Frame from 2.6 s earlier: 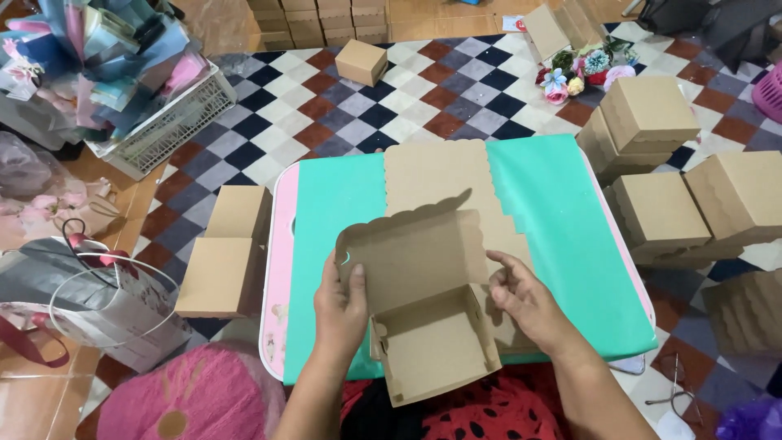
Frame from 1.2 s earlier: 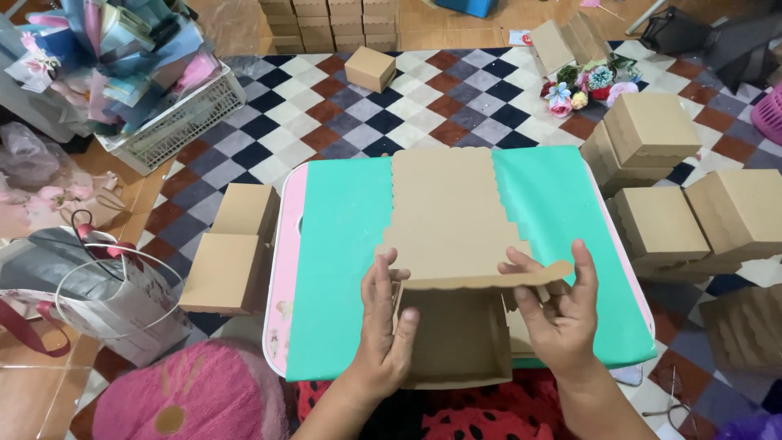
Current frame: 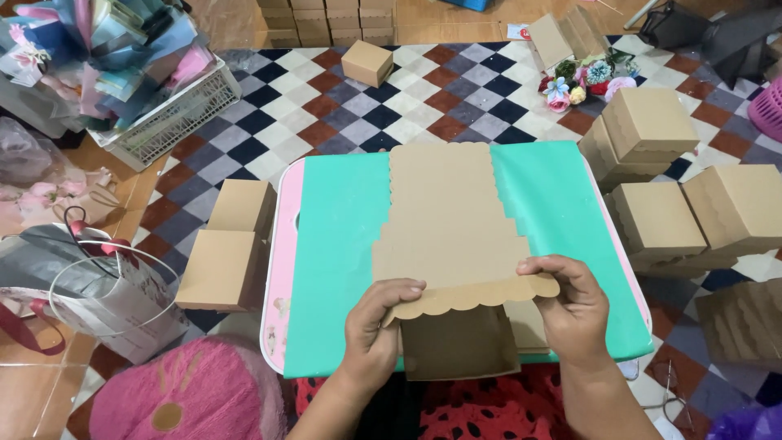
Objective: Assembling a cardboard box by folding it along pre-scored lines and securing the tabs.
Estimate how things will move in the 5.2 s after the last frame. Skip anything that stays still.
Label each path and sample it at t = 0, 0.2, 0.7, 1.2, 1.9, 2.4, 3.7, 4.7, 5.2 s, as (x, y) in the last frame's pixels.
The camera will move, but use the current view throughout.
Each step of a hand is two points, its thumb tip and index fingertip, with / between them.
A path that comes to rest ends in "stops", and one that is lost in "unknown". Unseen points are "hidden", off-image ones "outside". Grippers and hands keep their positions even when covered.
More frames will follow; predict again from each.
brown cardboard box with scalloped lid: (462, 325) (464, 322) (471, 320) (483, 317) (499, 268) (504, 266) (412, 272) (394, 276) (385, 273)
left hand: (390, 319)/(417, 297) (388, 324)/(417, 294) (411, 309)/(420, 284) (389, 298)/(405, 285) (454, 323)/(454, 325) (451, 316)/(460, 309) (463, 308)/(448, 316) (430, 328)/(423, 335) (434, 330)/(425, 332)
right hand: (531, 283)/(542, 265) (532, 283)/(538, 287) (548, 280)/(574, 278) (534, 278)/(539, 269) (524, 305)/(517, 306) (502, 321)/(501, 315) (488, 316)/(489, 311) (439, 330)/(440, 322) (441, 334)/(444, 327)

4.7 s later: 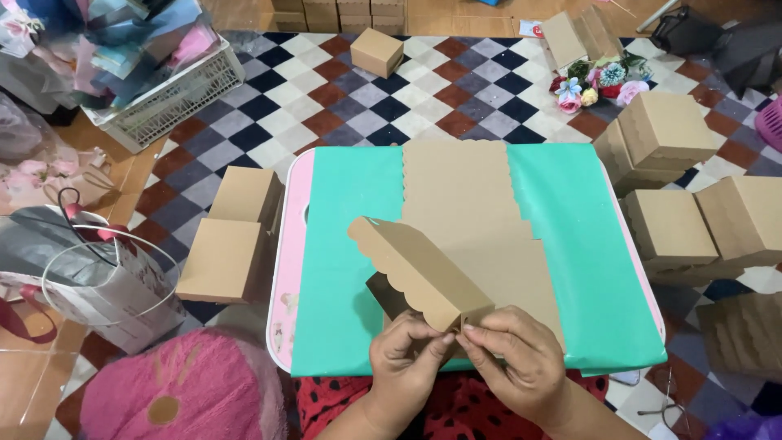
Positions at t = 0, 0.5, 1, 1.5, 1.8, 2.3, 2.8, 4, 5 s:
brown cardboard box with scalloped lid: (415, 279) (407, 274) (415, 283) (424, 288) (438, 291) (498, 312) (489, 312) (508, 329) (515, 327)
left hand: (451, 334)/(443, 340) (455, 336)/(447, 338) (467, 344)/(476, 332) (404, 308)/(402, 299) (495, 354)/(501, 343) (430, 298)/(426, 288) (447, 303)/(441, 284) (451, 324)/(466, 314) (486, 338)/(498, 316)
right hand: (463, 337)/(466, 329) (466, 341)/(471, 335) (484, 336)/(482, 320) (496, 339)/(525, 300) (505, 325)/(515, 295) (543, 271)/(536, 271) (529, 278)/(533, 278) (513, 342)/(521, 319) (517, 337)/(536, 312)

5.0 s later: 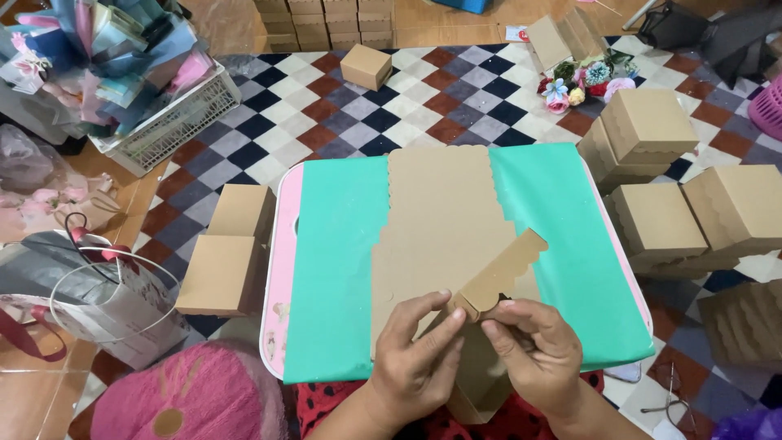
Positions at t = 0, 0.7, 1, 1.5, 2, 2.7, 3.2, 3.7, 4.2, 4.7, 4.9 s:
brown cardboard box with scalloped lid: (483, 324) (453, 348) (466, 339) (451, 307) (456, 301) (496, 281) (502, 283) (498, 286) (500, 265) stops
left hand: (454, 335)/(460, 313) (380, 295)/(380, 291) (378, 302)/(376, 298) (398, 323)/(393, 323) (424, 333)/(417, 330) (391, 298)/(392, 300) (436, 316)/(408, 268) (421, 311)/(415, 274) (438, 333)/(436, 334) (447, 324)/(446, 332) (449, 323)/(443, 331)
right hand: (490, 334)/(505, 308) (513, 339)/(553, 346) (530, 331)/(539, 326) (509, 306)/(521, 273) (504, 298)/(507, 271) (487, 329)/(512, 301) (486, 300)/(519, 260) (473, 331)/(459, 327) (488, 319)/(476, 309) (475, 340)/(467, 335) (481, 339)/(475, 345)

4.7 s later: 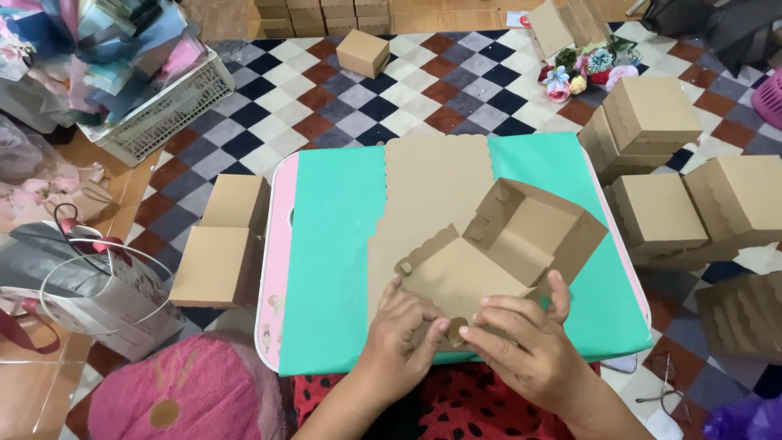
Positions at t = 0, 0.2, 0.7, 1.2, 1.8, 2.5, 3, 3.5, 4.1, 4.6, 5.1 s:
brown cardboard box with scalloped lid: (499, 257) (503, 260) (499, 260) (503, 261) (498, 261) (481, 272) (474, 268) (478, 276) (489, 279) stops
left hand: (445, 319)/(443, 327) (446, 317)/(441, 325) (456, 330)/(451, 330) (451, 328)/(447, 334) (448, 335)/(445, 342) (458, 348)/(443, 347) (464, 360)/(451, 336) (457, 365)/(450, 349) (460, 352)/(443, 351) (460, 356)/(441, 358) (455, 349)/(447, 357)
right hand: (473, 335)/(465, 331) (479, 334)/(472, 341) (486, 345)/(471, 346) (479, 339)/(466, 344) (470, 339)/(464, 340) (459, 341)/(461, 342) (470, 341)/(466, 349) (469, 351)/(464, 352) (469, 354)/(467, 352) (474, 363)/(467, 358) (470, 363)/(465, 354)

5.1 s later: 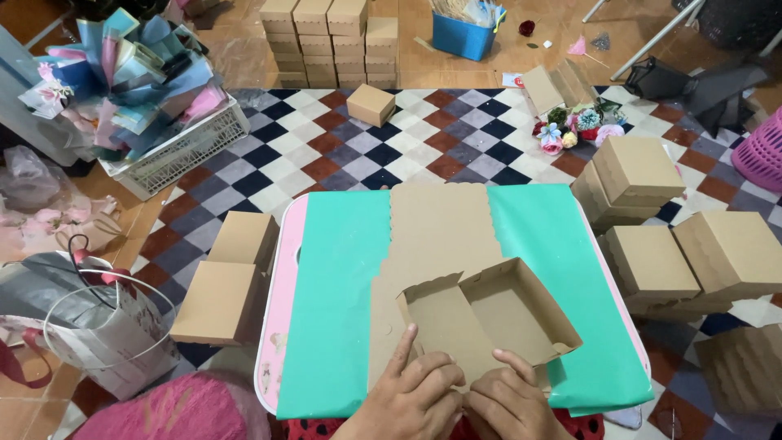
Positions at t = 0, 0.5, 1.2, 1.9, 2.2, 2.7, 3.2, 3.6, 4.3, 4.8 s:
brown cardboard box with scalloped lid: (486, 320) (486, 324) (490, 347) (483, 387) (499, 409) (484, 398) (470, 387) (484, 370) (486, 353) (477, 360)
left hand: (457, 391)/(450, 400) (451, 392)/(451, 397) (473, 430)/(378, 322) (427, 401)/(413, 343) (430, 430)/(432, 402) (431, 382)/(430, 353) (415, 357)/(406, 353) (402, 366)/(399, 332) (421, 367)/(421, 342) (415, 407)/(412, 372)
right hand: (472, 408)/(467, 398) (475, 412)/(471, 406) (519, 420)/(512, 419) (562, 376)/(552, 363) outside/(587, 410) (536, 375)/(528, 358) (517, 347)/(512, 341) (547, 339)/(533, 338) (568, 358)/(547, 327) (564, 359)/(566, 329)

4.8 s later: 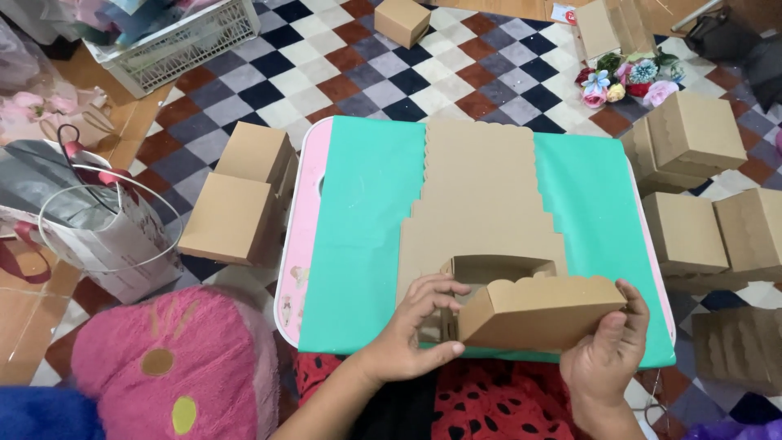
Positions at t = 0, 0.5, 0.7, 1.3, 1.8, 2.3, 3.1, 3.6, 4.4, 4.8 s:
brown cardboard box with scalloped lid: (528, 306) (528, 299) (526, 300) (508, 296) (507, 286) (489, 296) (497, 304) (490, 311) (499, 315) (518, 328)
left hand: (462, 344)/(461, 310) (461, 324)/(452, 299) (464, 326)/(451, 282) (459, 311)/(446, 260) (468, 329)/(456, 290) (451, 334)/(439, 304) (458, 344)/(447, 313) (450, 348)/(442, 319) (453, 348)/(439, 299) (464, 344)/(474, 283)
right hand: (623, 315)/(622, 285) (608, 308)/(622, 280) (594, 309)/(617, 279) (560, 295)/(567, 261) (543, 329)/(571, 285) (533, 343)/(560, 300) (543, 346)/(555, 317) (540, 359)/(559, 314) (535, 358)/(552, 292) (566, 343)/(575, 269)

